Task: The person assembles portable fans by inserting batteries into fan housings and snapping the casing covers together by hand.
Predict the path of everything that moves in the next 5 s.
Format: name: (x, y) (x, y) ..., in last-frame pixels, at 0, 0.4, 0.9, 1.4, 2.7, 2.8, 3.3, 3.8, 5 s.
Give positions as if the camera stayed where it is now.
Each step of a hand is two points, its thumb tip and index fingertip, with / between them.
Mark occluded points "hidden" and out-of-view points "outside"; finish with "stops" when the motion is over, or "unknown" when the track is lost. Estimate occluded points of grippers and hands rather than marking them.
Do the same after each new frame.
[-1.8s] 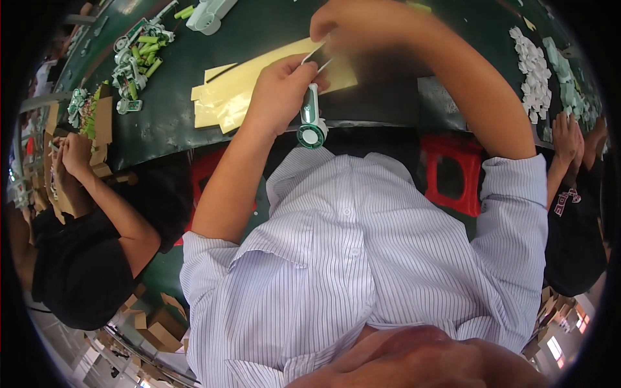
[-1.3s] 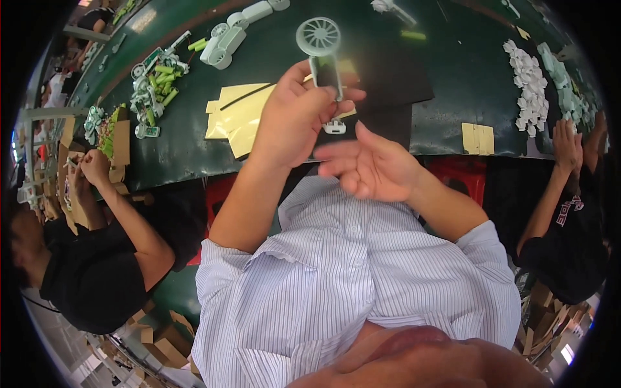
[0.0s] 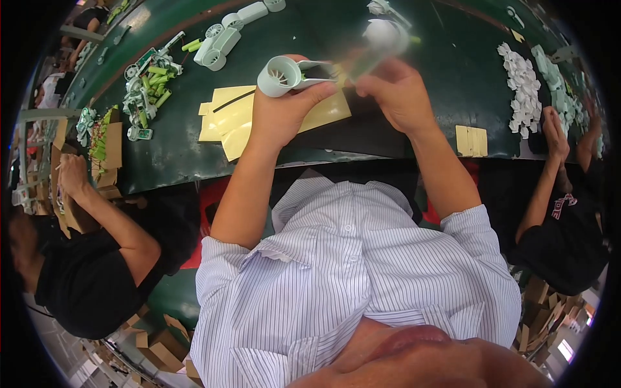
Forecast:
mint fan housing: (291, 76) (300, 77) (299, 74) (293, 71) (331, 78) (334, 73) (445, 54) outside hidden
fan cover with motor: (374, 50) (364, 56) (327, 62) (311, 70) (323, 95) (329, 84) (441, 71) outside hidden
left hand: (333, 88)/(312, 68) (340, 92)/(318, 69) (337, 97)/(329, 73) (330, 70)/(322, 62) (329, 102)/(326, 55) (328, 80)/(327, 62) (284, 26)/(307, 51) (316, 97)/(305, 86) (324, 105)/(317, 90)
right hand: (360, 79)/(352, 54) (354, 86)/(349, 64) (350, 94)/(345, 69) (340, 92)/(331, 68) (360, 97)/(357, 54) (350, 93)/(345, 63) (423, 104)/(417, 65) outside (401, 17)/(406, 7)

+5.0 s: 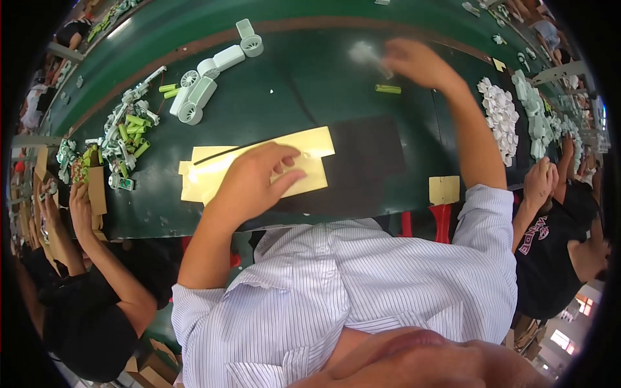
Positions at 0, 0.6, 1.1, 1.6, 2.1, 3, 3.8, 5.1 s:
mint fan housing: (248, 38) (248, 38) (248, 38) (248, 38) (301, 40) (300, 42) (320, 95) (289, 134)
fan cover with motor: (371, 58) (381, 79) (364, 128) (385, 99) (408, 104) (322, 125) (302, 163) (301, 177)
green battery: (388, 89) (362, 88) (356, 78) (349, 65) (374, 60) (310, 56) hidden (288, 147)
left hand: (302, 175)/(295, 157) (362, 99)/(353, 77) (371, 83)/(351, 90) (328, 35)/(321, 51) (292, 57)/(293, 28) (320, 67)/(311, 53) (322, 124)/(334, 108) (291, 162)/(295, 148)
right hand: (383, 63)/(389, 48) (376, 76)/(367, 77) (374, 97)/(361, 61) (378, 71)/(362, 57) (398, 68)/(386, 55) (324, 68)/(320, 83) (321, 107)/(306, 68) (335, 162)/(328, 154)

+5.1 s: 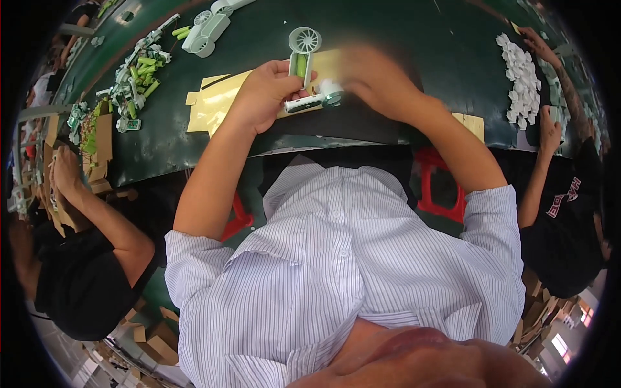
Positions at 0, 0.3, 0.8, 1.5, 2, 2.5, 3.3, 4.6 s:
mint fan housing: (303, 54) (301, 57) (313, 75) (319, 67) (325, 65) (300, 45) (272, 27) (287, 47)
fan cover with motor: (314, 98) (310, 107) (328, 126) (325, 123) (325, 124) (312, 117) (365, 44) (328, 35)
green battery: (301, 66) (298, 69) hidden hidden hidden (301, 50) hidden hidden
left hand: (303, 81)/(308, 71) (302, 84)/(314, 80) (321, 83)/(317, 70) (319, 83)/(316, 71) (324, 81)/(319, 71) (310, 80)/(313, 61) (309, 43)/(301, 16) (330, 68)/(316, 42)
right hand: (350, 83)/(343, 74) (363, 52)/(353, 40) (326, 62)/(317, 56) (334, 66)/(323, 63) (333, 56)/(328, 29) (386, 53)/(372, 75) (367, 55)/(345, 50) (343, 60)/(339, 32)

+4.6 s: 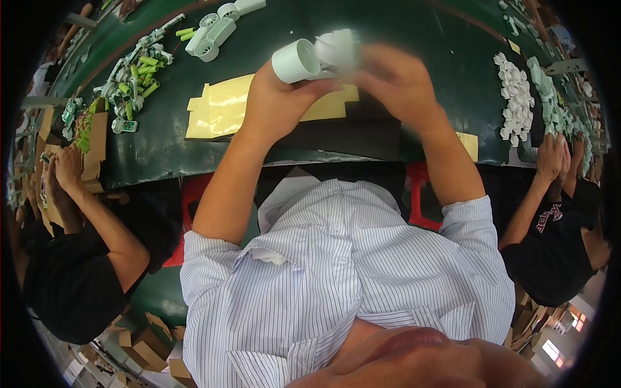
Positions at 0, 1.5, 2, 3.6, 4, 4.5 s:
mint fan housing: (299, 62) (333, 74) (336, 76) outside hidden hidden
fan cover with motor: (338, 52) (328, 91) (327, 90) outside hidden hidden
left hand: (337, 86)/(325, 58) (336, 106)/(321, 54) (338, 93)/(329, 60) (307, 95)/(307, 86) (284, 99)/(285, 94) (279, 112)/(281, 109)
right hand: (351, 78)/(349, 50) (359, 102)/(358, 57) (357, 98)/(354, 69) outside outside outside

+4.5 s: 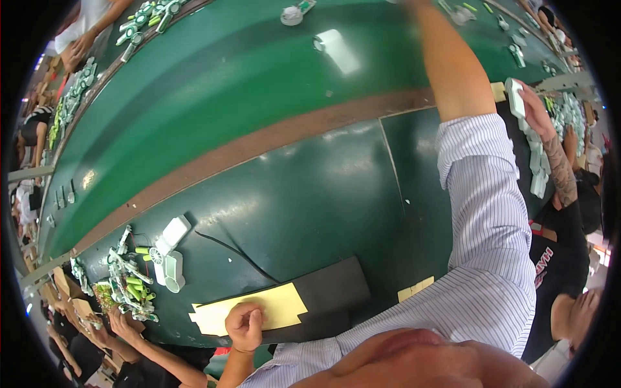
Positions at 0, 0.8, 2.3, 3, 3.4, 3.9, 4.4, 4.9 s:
mint fan housing: (172, 236) (172, 236) (172, 236) (174, 234) (212, 258) (269, 326) (240, 338) (238, 326)
fan cover with motor: hidden hidden (322, 316) (310, 305) (313, 311) (314, 330) (294, 333) (281, 334)
green battery: hidden hidden hidden (269, 282) (281, 291) (282, 319) (261, 323) (255, 325)
left hand: (255, 312)/(256, 309) (262, 306)/(263, 304) (300, 317)/(297, 299) (172, 224)/(151, 207) (211, 258)/(196, 246) (270, 321)/(255, 320) (245, 339)/(240, 314) (241, 325)/(246, 298)
right hand: outside (271, 14)/(286, 18) (342, 317)/(331, 317) (286, 291)/(281, 281) (298, 302)/(291, 286) (301, 326)/(298, 315) (268, 332)/(278, 320) (265, 343)/(259, 322)

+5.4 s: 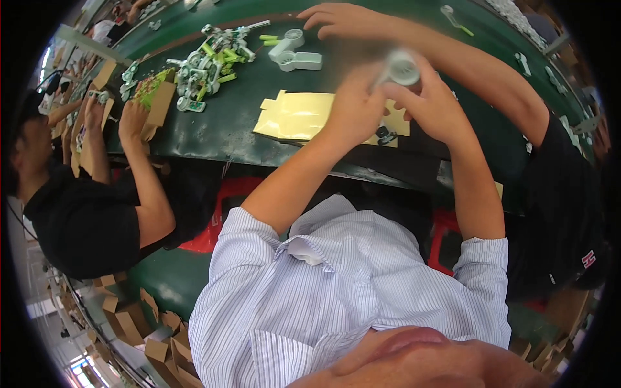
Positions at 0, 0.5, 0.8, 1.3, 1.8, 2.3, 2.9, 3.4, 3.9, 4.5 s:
mint fan housing: (396, 72) (393, 77) (383, 90) (323, 92) (308, 83) (364, 78) (378, 91) (393, 101) (390, 115) (391, 115)
fan cover with motor: (385, 135) (383, 137) (363, 145) (304, 158) (306, 150) (339, 146) (356, 141) (369, 154) stops
green battery: hidden hidden hidden (319, 105) hidden hidden (370, 97) (383, 107) hidden hidden
pair of mint fan housings: (294, 53) (294, 53) (294, 53) (294, 53) (277, 64) (303, 69) stops
left hand: (388, 81)/(391, 66) (388, 98)/(390, 75) (379, 114)/(386, 92) (319, 114)/(329, 111) (304, 103)/(321, 97) (352, 94)/(368, 97) (370, 105)/(370, 106) (382, 112)/(378, 107) (384, 119)/(383, 113) (384, 117)/(387, 113)
right hand: (387, 91)/(397, 62) (394, 82)/(395, 70) (389, 98)/(393, 89) (331, 52)/(334, 29) (292, 84)/(279, 61) (451, 118)/(447, 107) (407, 146)/(399, 135) (427, 122)/(423, 111) (405, 110)/(399, 99) (406, 109)/(402, 103)

